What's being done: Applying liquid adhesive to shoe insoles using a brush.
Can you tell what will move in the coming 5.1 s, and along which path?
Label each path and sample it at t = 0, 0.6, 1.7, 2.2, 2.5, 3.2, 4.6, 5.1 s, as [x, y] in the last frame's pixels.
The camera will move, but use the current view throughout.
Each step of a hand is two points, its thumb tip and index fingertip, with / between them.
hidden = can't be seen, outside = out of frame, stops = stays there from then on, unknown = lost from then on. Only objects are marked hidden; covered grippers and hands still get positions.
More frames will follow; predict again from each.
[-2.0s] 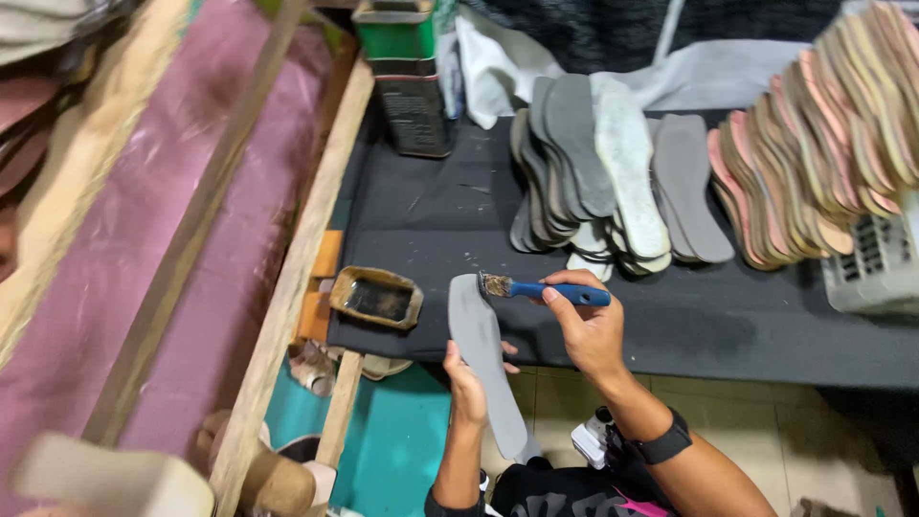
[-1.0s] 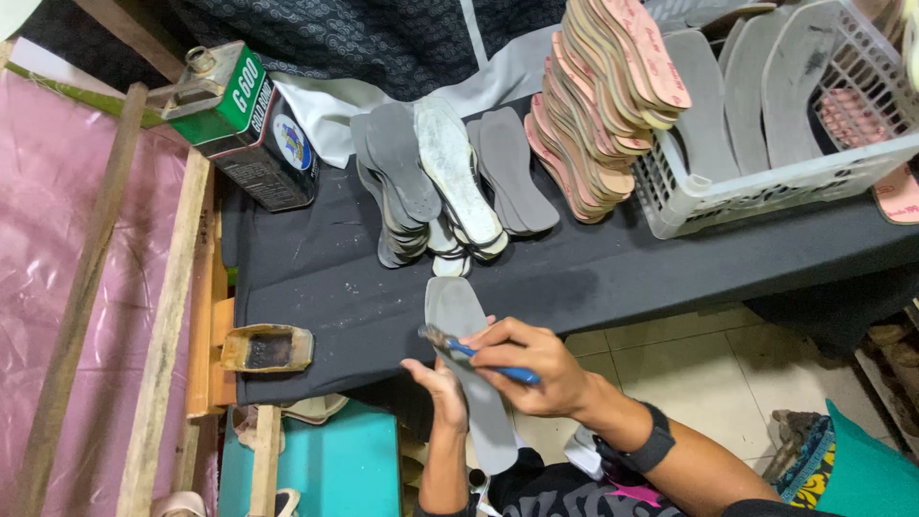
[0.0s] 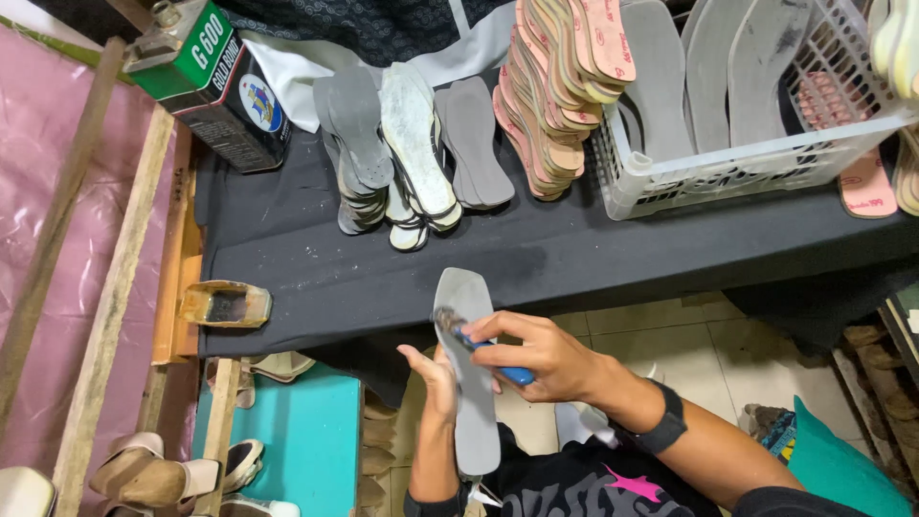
blue-handled glue brush: [481, 349] [491, 367] [487, 379] [488, 398] [478, 361] [337, 404] [331, 394] [346, 416]
gray foam insole: [470, 371] [456, 354] [452, 341] [454, 336] [450, 338] [328, 336] [335, 329] [344, 323]
left hand: [396, 350]/[476, 323] [374, 332]/[463, 291] [413, 316]/[458, 293] [417, 327]/[465, 305] [410, 320]/[461, 295] [281, 322]/[339, 290] [289, 311]/[350, 285] [299, 304]/[362, 280]
right hand: [492, 378]/[479, 356] [501, 381]/[489, 375] [489, 392]/[482, 390] [493, 412]/[484, 415] [485, 370]/[475, 367] [346, 412]/[329, 415] [344, 402]/[325, 400] [357, 416]/[336, 417]

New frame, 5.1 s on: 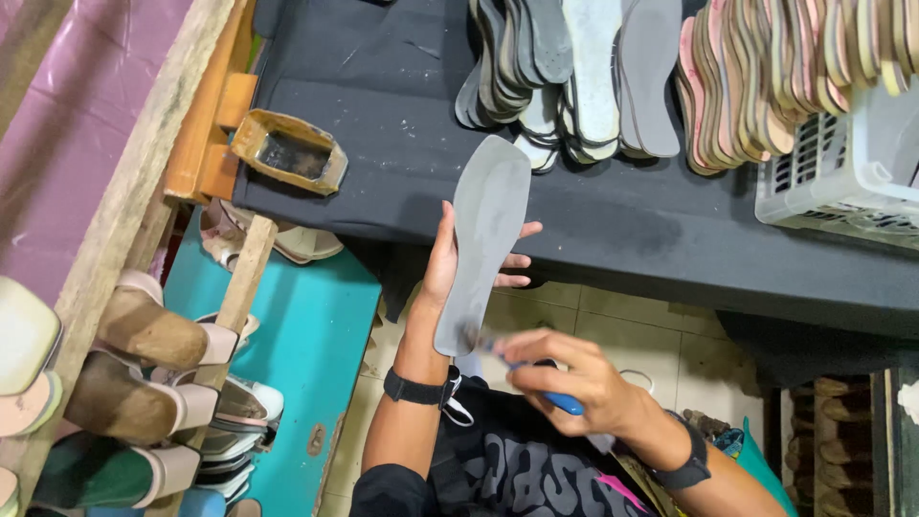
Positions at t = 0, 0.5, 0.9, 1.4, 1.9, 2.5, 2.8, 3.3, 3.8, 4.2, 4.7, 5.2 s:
blue-handled glue brush: [523, 371] [590, 322] [548, 331] [533, 350] [551, 313] [578, 296] [624, 241] [586, 267] [585, 250] [565, 273] [534, 286] [556, 232]
gray foam insole: [481, 246] [509, 248] [507, 254] [483, 255] [492, 254] [490, 263] [495, 272] [494, 267] [490, 262] [483, 261] [482, 252] [480, 249]
left hand: [439, 203]/[515, 202] [474, 200]/[550, 209] [475, 204]/[541, 214] [449, 206]/[522, 217] [459, 206]/[528, 217] [460, 214]/[526, 222] [470, 220]/[525, 231] [470, 214]/[523, 241] [465, 211]/[518, 239] [455, 211]/[504, 239] [457, 201]/[508, 227] [452, 201]/[505, 223]
right hand: [531, 373]/[516, 370] [580, 335]/[585, 329] [556, 345]/[545, 335] [533, 362]/[534, 357] [549, 323]/[547, 318] [572, 312]/[571, 307] [615, 249]/[621, 242] [584, 289]/[578, 274] [595, 272]/[582, 255] [559, 288]/[562, 278] [538, 298]/[535, 285] [562, 239]/[559, 228]

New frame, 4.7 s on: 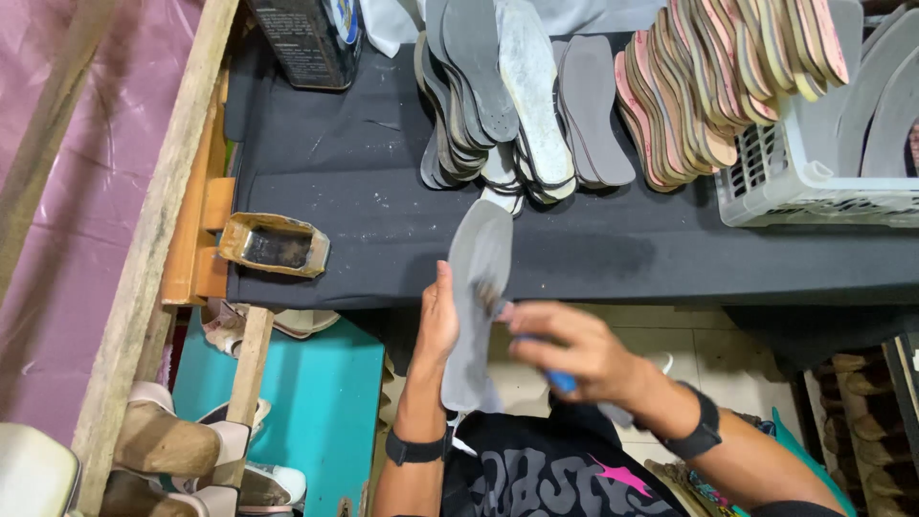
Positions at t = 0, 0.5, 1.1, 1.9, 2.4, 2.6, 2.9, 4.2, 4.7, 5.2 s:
blue-handled glue brush: [526, 336] [536, 283] [513, 303] [519, 269] [492, 362] [492, 309] [459, 325] [287, 251] [298, 265] [320, 254]
gray foam insole: [474, 303] [473, 299] [467, 298] [452, 301] [435, 290] [440, 299] [430, 305] [330, 395] [344, 388] [476, 322]
left hand: [440, 261]/[494, 273] [436, 261]/[491, 269] [433, 258]/[482, 277] [418, 258]/[469, 261] [391, 258]/[445, 258] [400, 268]/[453, 269] [387, 284]/[435, 285] [249, 414]/[304, 374] [270, 395]/[321, 360] [432, 281]/[490, 281]
right hand: [533, 346]/[526, 337] [544, 288]/[537, 280] [516, 314]/[510, 309] [514, 286]/[510, 281] [494, 375]/[486, 369] [492, 325]/[486, 320] [482, 338]/[455, 330] [293, 271]/[268, 269] [343, 302]/[284, 287] [550, 259]/[543, 233]

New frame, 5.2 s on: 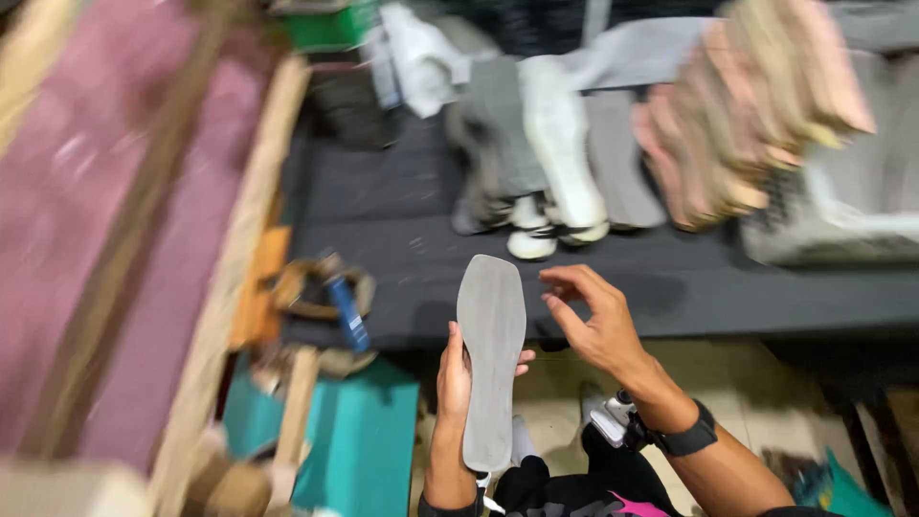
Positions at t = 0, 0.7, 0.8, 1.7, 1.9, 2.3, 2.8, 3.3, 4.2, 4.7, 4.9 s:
gray foam insole: [491, 360] [748, 310] [792, 299] outside [883, 117] [871, 131] [865, 114] [865, 114] [865, 114] hidden hidden
gray foam insole: [620, 158] [620, 158] [620, 158] [620, 158] [620, 158] [620, 158] [620, 158] [591, 152] [592, 137] [488, 290] [434, 356]
left hand: [446, 325]/[500, 321] [798, 242]/[839, 270] [851, 228]/[886, 254] [898, 167]/[894, 161] [895, 172]/[899, 172] [899, 178]/[907, 177] [706, 220]/[719, 218] [527, 242]/[546, 241] [489, 250]/[508, 246] [486, 300]/[466, 276] [423, 348]/[415, 324]
right hand: [552, 299]/[544, 276] [893, 287]/[905, 257] outside outside outside outside outside [613, 195]/[629, 186] [604, 202]/[620, 171] [560, 355]/[540, 314] [515, 413]/[496, 376]

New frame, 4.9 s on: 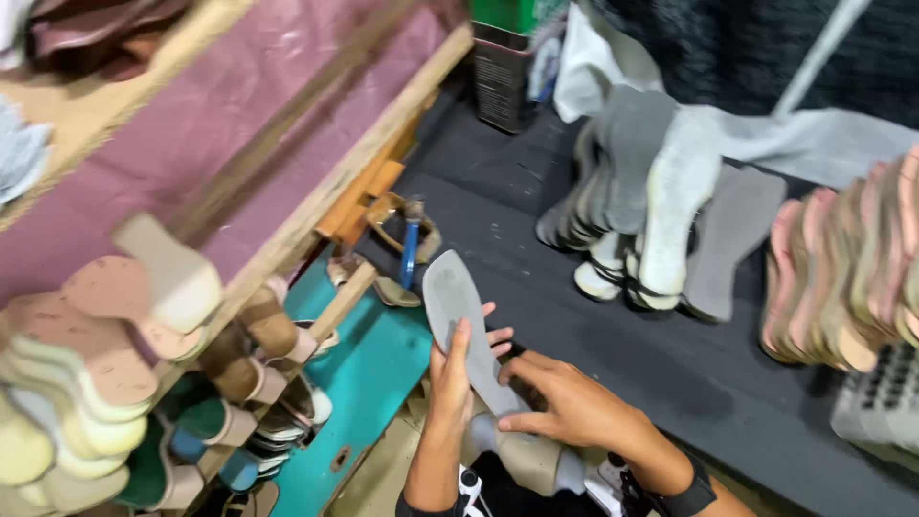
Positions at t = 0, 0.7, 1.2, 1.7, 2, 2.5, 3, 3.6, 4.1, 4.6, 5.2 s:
blue-handled glue brush: [411, 243] [402, 234] [406, 229] [405, 241] [408, 237] [442, 223] [407, 232] [437, 267] [464, 329] [516, 349] [605, 421]
gray foam insole: [468, 336] [355, 340] [360, 317] [361, 312] [363, 312] [364, 317] [364, 319] [394, 325] [419, 329] [470, 350] [541, 374]
left hand: [463, 324]/[470, 302] [302, 293]/[348, 285] [315, 267]/[356, 265] [320, 261]/[360, 264] [320, 262]/[361, 265] [323, 266]/[362, 265] [312, 266]/[362, 264] [347, 269]/[402, 273] [383, 274]/[437, 290] [448, 295]/[494, 314] [535, 322]/[572, 337]
right hand: [501, 426]/[506, 386] [403, 271]/[369, 245] [395, 250]/[370, 229] [382, 244]/[376, 235] [387, 240]/[383, 230] [419, 220]/[430, 212] [380, 228]/[375, 223] [412, 267]/[408, 257] [451, 339]/[446, 324] [516, 364]/[503, 346] [605, 437]/[611, 425]

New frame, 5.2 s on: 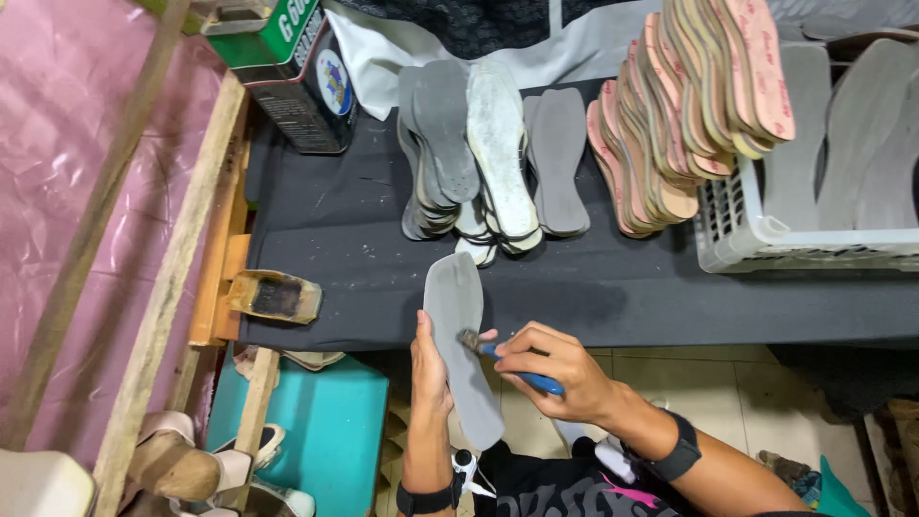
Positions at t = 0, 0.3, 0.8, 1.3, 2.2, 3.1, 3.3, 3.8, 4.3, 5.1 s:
blue-handled glue brush: [510, 362] [572, 331] [596, 357] [603, 297] [565, 342] [553, 352] [560, 366] [551, 372] [560, 404] [562, 361]
gray foam insole: [461, 349] [499, 350] [521, 348] [542, 358] [509, 364] [508, 365] [503, 371] [500, 373] [492, 366] [501, 373]
left hand: [416, 311]/[461, 303] [454, 308]/[495, 303] [480, 307]/[519, 300] [494, 322]/[546, 323] [462, 330]/[504, 323] [466, 324]/[505, 319] [459, 325]/[503, 319] [455, 330]/[498, 321] [446, 328]/[493, 320] [457, 332]/[504, 324]
right hand: [507, 378]/[503, 366] [565, 342]/[565, 334] [592, 370]/[590, 361] [597, 298]/[597, 288] [562, 350]/[558, 343] [550, 371]/[544, 358] [556, 377]/[556, 374] [549, 387]/[546, 380] [560, 416]/[553, 414] [560, 372]/[554, 363]

